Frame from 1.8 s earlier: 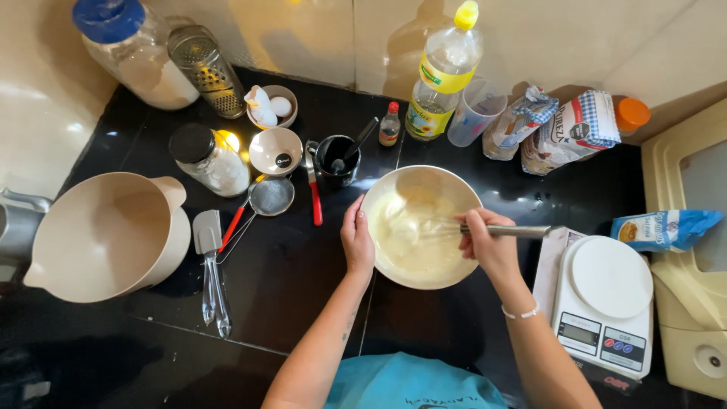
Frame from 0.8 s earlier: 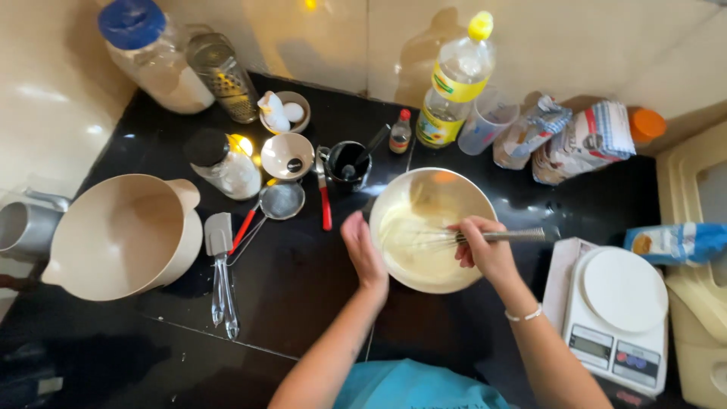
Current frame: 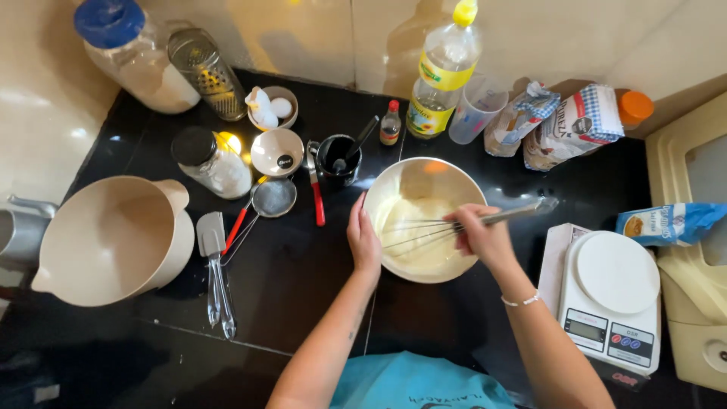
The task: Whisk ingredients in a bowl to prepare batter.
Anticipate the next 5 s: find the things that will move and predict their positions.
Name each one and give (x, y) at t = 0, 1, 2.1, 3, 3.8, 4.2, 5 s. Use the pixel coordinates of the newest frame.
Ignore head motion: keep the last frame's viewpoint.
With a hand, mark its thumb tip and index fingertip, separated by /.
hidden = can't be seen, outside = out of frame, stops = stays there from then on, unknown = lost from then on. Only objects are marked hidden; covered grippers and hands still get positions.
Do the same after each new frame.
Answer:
metal whisk: (466, 225) (461, 228) (467, 226) (488, 226) (472, 239) (499, 225) (484, 239)
left hand: (363, 212)/(364, 195) (365, 204)/(366, 188) (367, 196)/(373, 181) (346, 215)/(338, 201) stops
right hand: (456, 213)/(448, 218) (453, 215)/(444, 222) (459, 212)/(453, 215) (494, 209)/(478, 213) (469, 225)/(459, 229) (511, 214)/(495, 210) (483, 222)/(469, 225)

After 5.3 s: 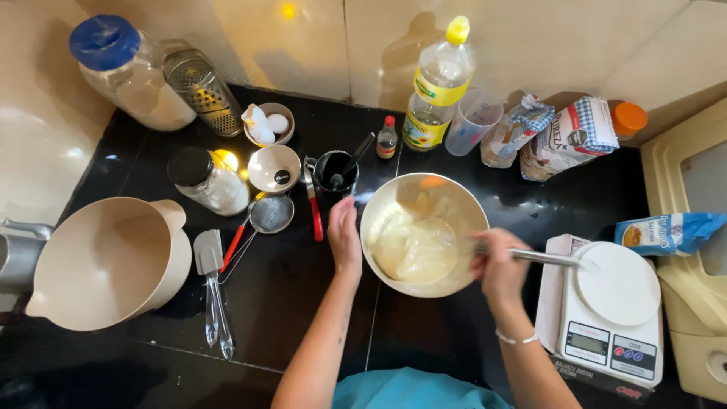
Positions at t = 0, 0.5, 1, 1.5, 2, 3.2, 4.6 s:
metal whisk: (488, 250) (458, 253) (478, 239) (493, 232) (463, 247) (469, 264) (477, 252)
left hand: (352, 209)/(351, 197) (397, 178)/(403, 167) (365, 238)/(354, 221) (343, 231)/(335, 214) (345, 228)/(337, 212) (347, 226)/(339, 210) (326, 230)/(318, 218)
right hand: (486, 232)/(473, 234) (452, 241)/(440, 242) (479, 228)/(469, 228) (499, 218)/(485, 217) (464, 236)/(453, 239) (469, 247)/(454, 251) (474, 237)/(464, 255)

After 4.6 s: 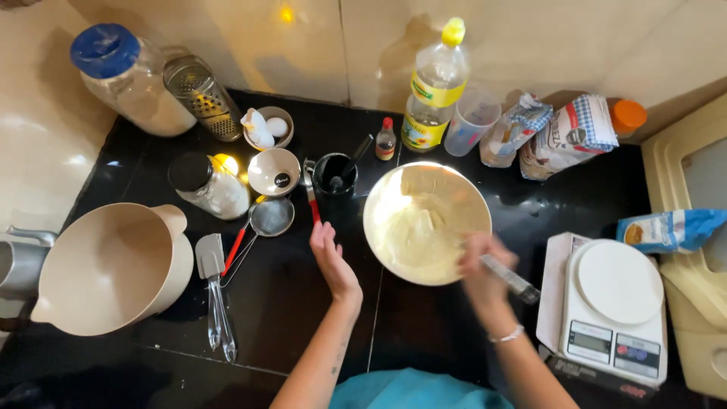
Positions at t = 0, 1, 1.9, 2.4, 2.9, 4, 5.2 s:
metal whisk: (475, 254) (464, 271) (463, 272) (499, 241) (480, 260) (476, 262) (470, 262)
left hand: (326, 234)/(318, 223) (332, 230)/(326, 214) (377, 185)/(384, 173) (335, 239)/(322, 223) (331, 234)/(323, 219) (335, 235)/(328, 220) (347, 220)/(342, 205)
right hand: (472, 239)/(462, 257) (456, 256)/(443, 268) (457, 258)/(445, 259) (511, 234)/(496, 226) (484, 247)/(471, 242) (479, 249)/(464, 245) (475, 250)/(464, 256)

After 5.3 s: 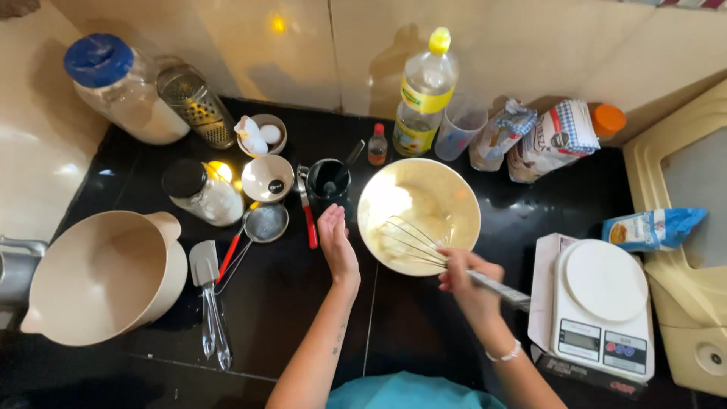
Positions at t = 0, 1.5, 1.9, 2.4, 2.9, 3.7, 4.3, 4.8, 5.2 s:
metal whisk: (454, 265) (479, 266) (479, 253) (480, 258) (453, 270) (452, 269) (467, 276) (456, 276) (474, 270)
left hand: (340, 218)/(335, 204) (334, 243)/(322, 232) (316, 243)/(309, 230) (318, 241)/(311, 227) (336, 233)/(335, 218) (362, 198)/(366, 189) (312, 227)/(311, 214) stops
right hand: (450, 255)/(441, 254) (477, 251)/(464, 247) (491, 246)/(476, 237) (489, 246)/(471, 242) (452, 261)/(443, 257) (444, 257)/(434, 254) (469, 260)/(454, 257) (455, 263)/(442, 263) (483, 255)/(463, 255)

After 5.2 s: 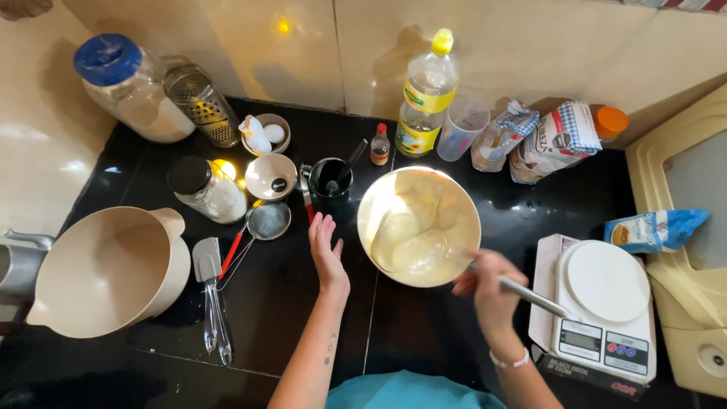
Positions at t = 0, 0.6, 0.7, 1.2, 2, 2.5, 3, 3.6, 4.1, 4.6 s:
metal whisk: (477, 268) (485, 258) (460, 272) (475, 262) (505, 251) (476, 261) (492, 246) (478, 264) (484, 258) (489, 253)
left hand: (320, 228)/(319, 214) (319, 224)/(320, 212) (321, 223)/(320, 211) (364, 196)/(359, 188) (347, 243)/(341, 230) (346, 226)/(346, 213) (334, 230)/(335, 218) (334, 232)/(335, 221) stops
right hand: (487, 253)/(466, 253) (499, 251)/(481, 243) (456, 261)/(447, 254) (477, 253)/(464, 273) (522, 245)/(500, 234) (467, 258)/(467, 281) (502, 244)/(490, 234) (473, 255)/(461, 252) (484, 244)/(463, 266) (507, 248)/(487, 241)

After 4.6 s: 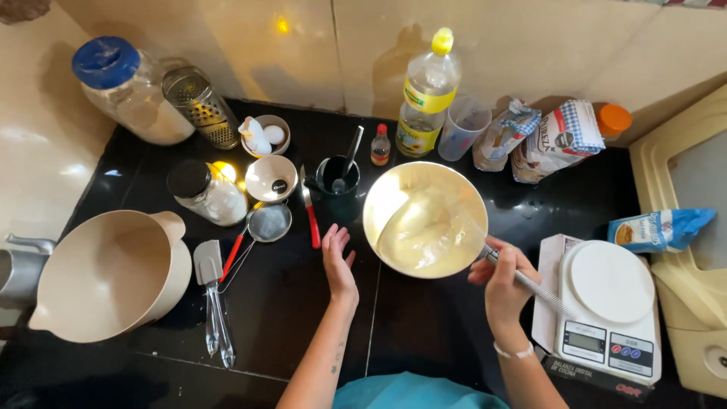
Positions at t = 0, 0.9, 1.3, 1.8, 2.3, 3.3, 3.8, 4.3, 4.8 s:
metal whisk: (491, 253) (479, 263) (488, 267) (459, 270) (460, 270) (477, 250) (494, 253) (472, 261) (458, 264)
left hand: (333, 237)/(334, 225) (334, 234)/(336, 222) (334, 234)/(336, 223) (334, 235)/(336, 222) (334, 231)/(337, 220) (373, 229)/(357, 222) (338, 241)/(330, 233) (341, 239)/(338, 228) (341, 239)/(340, 229)
right hand: (509, 248)/(489, 241) (480, 253)/(468, 256) (490, 255)/(473, 250) (462, 262)/(452, 260) (454, 255)/(444, 270) (490, 246)/(478, 238) (504, 241)/(483, 235) (473, 250)/(461, 248) (457, 256)/(445, 258)

